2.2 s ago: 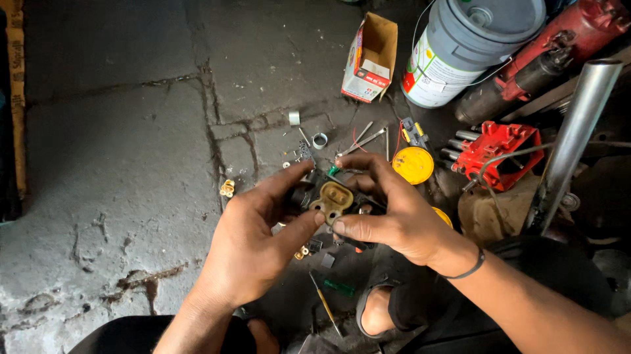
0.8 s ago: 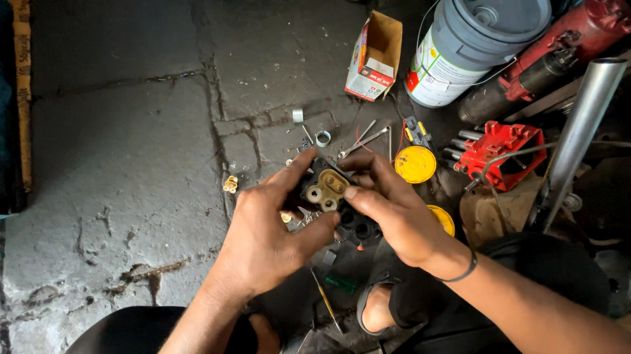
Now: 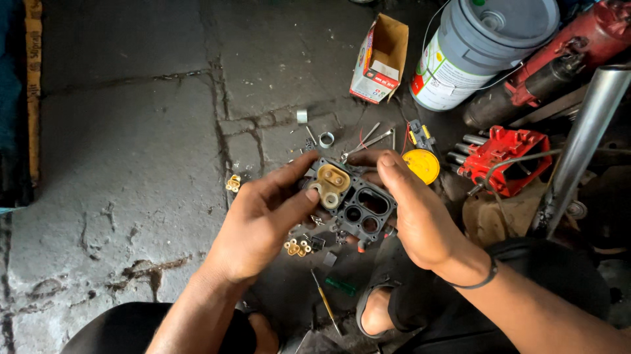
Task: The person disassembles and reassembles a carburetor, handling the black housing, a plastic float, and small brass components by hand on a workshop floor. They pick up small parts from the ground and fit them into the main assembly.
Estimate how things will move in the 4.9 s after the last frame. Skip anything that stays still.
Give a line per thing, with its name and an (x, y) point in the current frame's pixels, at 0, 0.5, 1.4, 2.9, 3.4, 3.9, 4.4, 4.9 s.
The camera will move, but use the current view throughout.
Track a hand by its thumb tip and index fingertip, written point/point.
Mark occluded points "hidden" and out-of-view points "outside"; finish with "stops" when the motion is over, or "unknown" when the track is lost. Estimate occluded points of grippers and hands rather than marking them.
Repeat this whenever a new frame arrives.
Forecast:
black carburetor housing with tan plastic insert: (350, 201) (349, 199) (342, 198) (339, 177) (311, 182) (321, 184) (301, 171) (243, 166)
left hand: (314, 195)/(315, 159) (315, 193)/(315, 156) (318, 186)/(313, 165) (279, 160)/(296, 172) (277, 167)/(284, 163) (277, 168)/(284, 152) (260, 158)/(269, 140) (192, 140)/(205, 143)
right hand: (390, 157)/(350, 164) (388, 158)/(349, 164) (353, 194)/(352, 160) (339, 204)/(356, 136) (347, 214)/(322, 171) (360, 224)/(343, 149) (396, 169)/(397, 106) (384, 154)/(378, 114)

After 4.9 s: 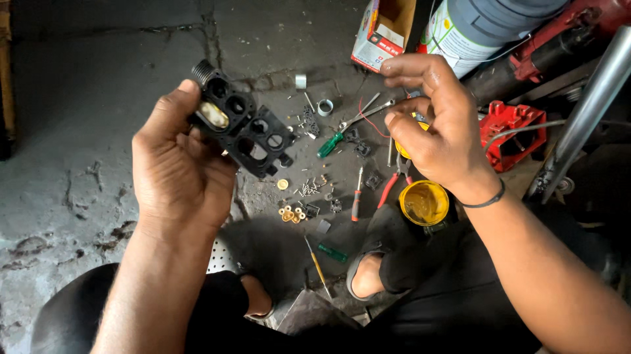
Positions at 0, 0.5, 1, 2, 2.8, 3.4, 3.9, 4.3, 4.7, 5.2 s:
black carburetor housing with tan plastic insert: (242, 121) (181, 143) (199, 130) (280, 179) (301, 184) (302, 188) (310, 187) (305, 181) (281, 165) (270, 136)
left hand: (185, 87)/(200, 93) (104, 97)/(140, 105) (152, 105)/(166, 109) (265, 132)/(276, 129) (285, 137)/(296, 140) (284, 136)/(297, 151) (285, 129)/(302, 145) (275, 112)/(312, 134) (252, 134)/(265, 129) (245, 79)/(272, 93)
right hand: (393, 117)/(391, 72) (359, 112)/(349, 85) (349, 124)/(340, 98) (328, 167)/(315, 119) (331, 166)/(320, 124) (331, 165)/(325, 126) (334, 157)/(343, 128) (420, 106)/(388, 114) (382, 118)/(373, 112) (441, 57)/(429, 54)

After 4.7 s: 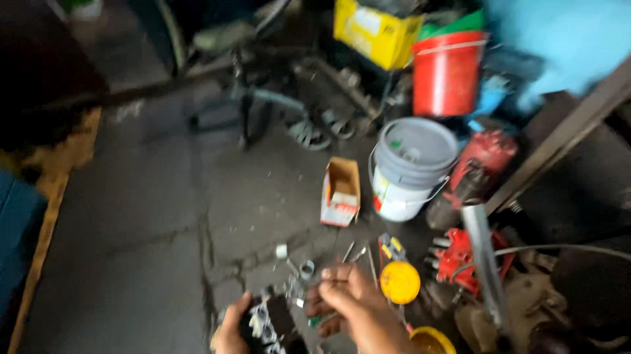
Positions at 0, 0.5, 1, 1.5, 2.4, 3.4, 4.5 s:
black carburetor housing with tan plastic insert: (270, 325) (249, 312) (287, 291) (281, 280) (282, 276) (278, 273) (272, 268)
left hand: (241, 302)/(252, 294) (224, 273)/(247, 276) (257, 246)/(268, 253) (255, 240)/(267, 243) (260, 257)/(285, 263) (254, 242)/(279, 247) (260, 242)/(284, 248)
right hand: (327, 285)/(323, 276) (343, 248)/(343, 236) (312, 265)/(319, 241) (308, 248)/(313, 235) (288, 265)/(303, 247) (313, 246)/(298, 251) (325, 240)/(305, 249)

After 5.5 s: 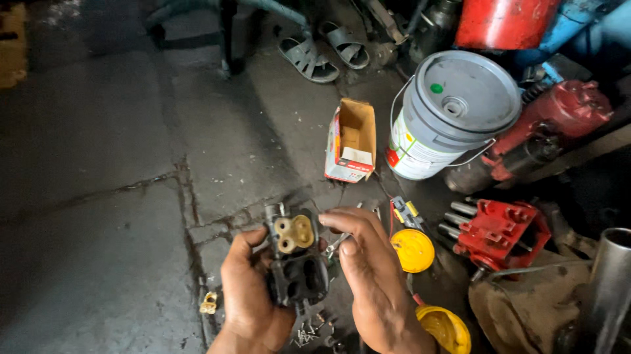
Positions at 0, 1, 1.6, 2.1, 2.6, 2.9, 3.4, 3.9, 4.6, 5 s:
black carburetor housing with tan plastic insert: (296, 256) (301, 250) (304, 263) (306, 267) (314, 270) (311, 272) (308, 269) (282, 246) (286, 248) (295, 255)
left hand: (257, 228)/(303, 227) (303, 236)/(304, 220) (286, 227)/(316, 236) (285, 224)/(324, 235) (285, 222)/(327, 233) (281, 220)/(330, 233) (274, 219)/(327, 232) (240, 213)/(277, 217) (243, 212)/(282, 229) (261, 214)/(296, 237)
right hand: (346, 242)/(326, 219) (372, 215)/(343, 211) (375, 214)/(347, 208) (373, 217)/(343, 210) (377, 215)/(342, 210) (375, 215)/(341, 213) (378, 215)/(342, 214) (314, 302)/(313, 252) (329, 296)/(327, 242) (324, 302)/(317, 239)

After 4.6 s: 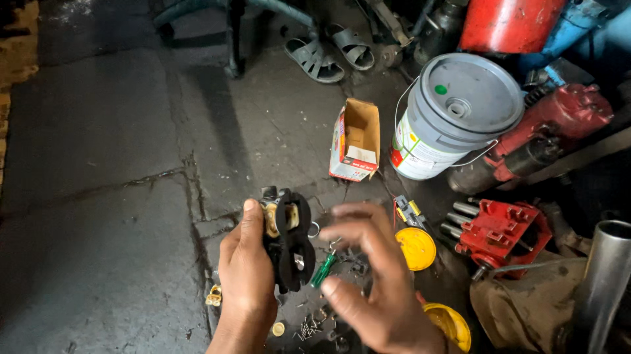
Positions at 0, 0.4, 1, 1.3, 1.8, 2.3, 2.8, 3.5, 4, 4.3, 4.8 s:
black carburetor housing with tan plastic insert: (289, 241) (298, 248) (302, 249) (306, 243) (309, 242) (309, 239) (291, 243) (294, 244) (305, 248) stops
left hand: (247, 205)/(285, 223) (265, 207)/(299, 231) (276, 209)/(298, 228) (284, 215)/(284, 209) (295, 218)/(287, 202) (293, 216)/(289, 200) (252, 206)/(289, 215) (255, 203)/(289, 217) (272, 209)/(303, 227) (272, 209)/(302, 224) (267, 208)/(298, 223)
right hand: (331, 286)/(329, 234) (325, 292)/(319, 230) (327, 289)/(319, 253) (380, 258)/(325, 240) (385, 238)/(324, 239) (386, 233)/(327, 235) (398, 220)/(336, 219) (352, 260)/(325, 226) (315, 296)/(310, 234) stops

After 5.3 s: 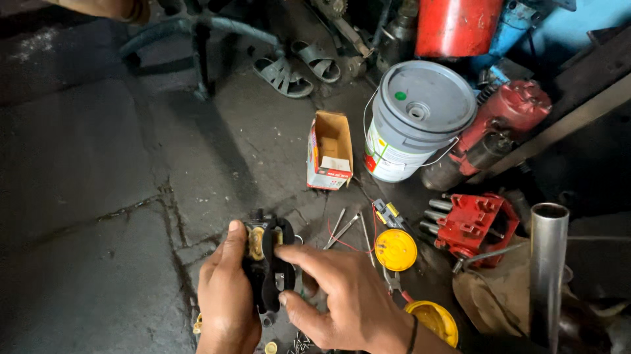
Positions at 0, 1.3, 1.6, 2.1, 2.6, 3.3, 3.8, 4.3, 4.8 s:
black carburetor housing with tan plastic insert: (269, 264) (287, 224) (287, 226) (291, 225) (291, 227) (297, 230) (303, 232) (307, 235) (309, 238)
left hand: (232, 227)/(262, 233) (255, 199)/(275, 197) (254, 199)/(276, 195) (257, 199)/(276, 198) (264, 201)/(277, 199) (272, 202)/(285, 199) (282, 205)/(293, 201) (287, 208)/(293, 204) (284, 213)/(291, 210)
right hand: (287, 299)/(280, 250) (296, 241)/(322, 188) (296, 243)/(321, 192) (299, 241)/(322, 191) (298, 241)/(321, 190) (301, 246)/(320, 193) (310, 250)/(324, 199) (314, 255)/(326, 201) (318, 259)/(331, 199)

